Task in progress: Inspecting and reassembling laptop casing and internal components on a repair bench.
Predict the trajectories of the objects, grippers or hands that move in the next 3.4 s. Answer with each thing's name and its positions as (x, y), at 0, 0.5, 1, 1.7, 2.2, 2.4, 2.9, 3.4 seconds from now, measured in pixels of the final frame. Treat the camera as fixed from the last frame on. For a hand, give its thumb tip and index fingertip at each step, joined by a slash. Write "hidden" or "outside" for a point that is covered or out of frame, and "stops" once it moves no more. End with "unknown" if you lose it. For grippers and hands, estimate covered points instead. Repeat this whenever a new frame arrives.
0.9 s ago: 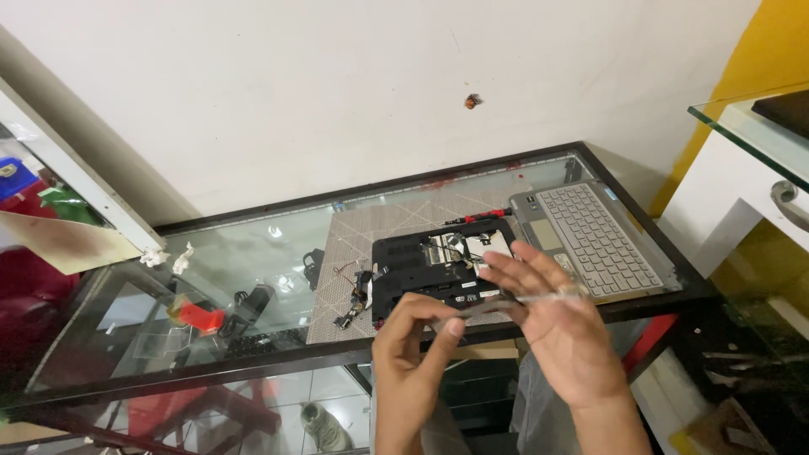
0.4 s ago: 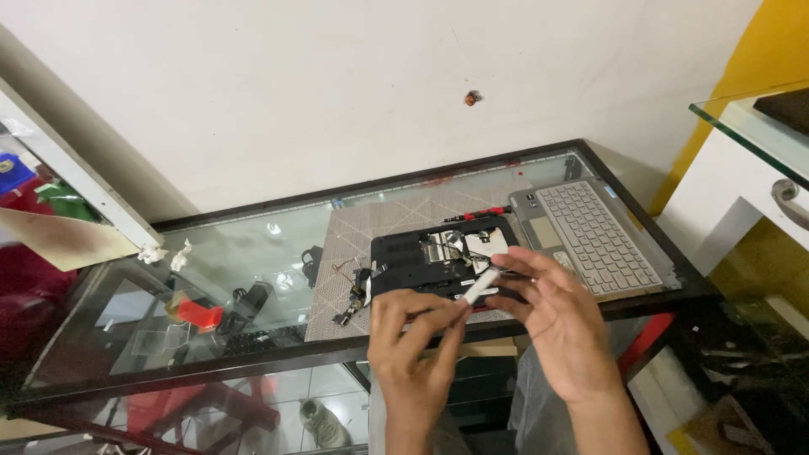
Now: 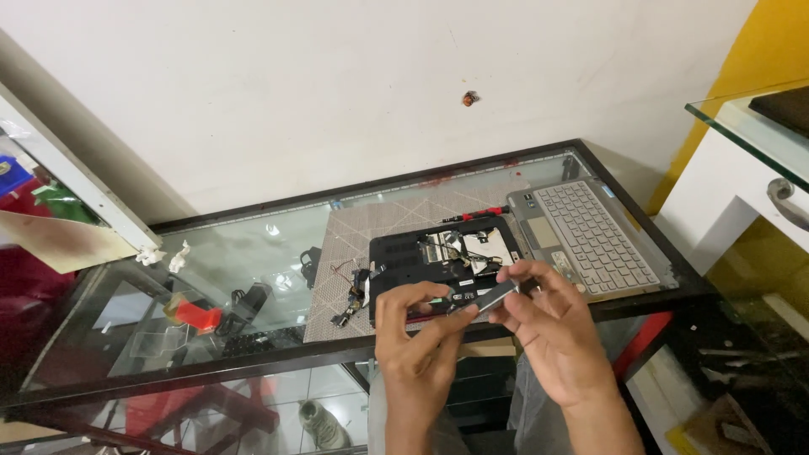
flat ribbon cable: (489, 298) (487, 303) (481, 299) (487, 300) (487, 296) (474, 306) (503, 242) (488, 226)
left hand: (465, 312)/(476, 309) (458, 312)/(448, 291) (463, 315)/(430, 293) (458, 310)/(462, 312) (457, 305)/(442, 302) (455, 318)/(432, 302) (393, 296)/(374, 281) (355, 296)/(351, 274)
right hand: (511, 301)/(512, 276) (494, 313)/(505, 285) (491, 308)/(494, 287) (478, 306)/(479, 297) (478, 304)/(480, 305) (478, 322)/(477, 316) (488, 246)/(484, 238) (491, 240)/(470, 202)

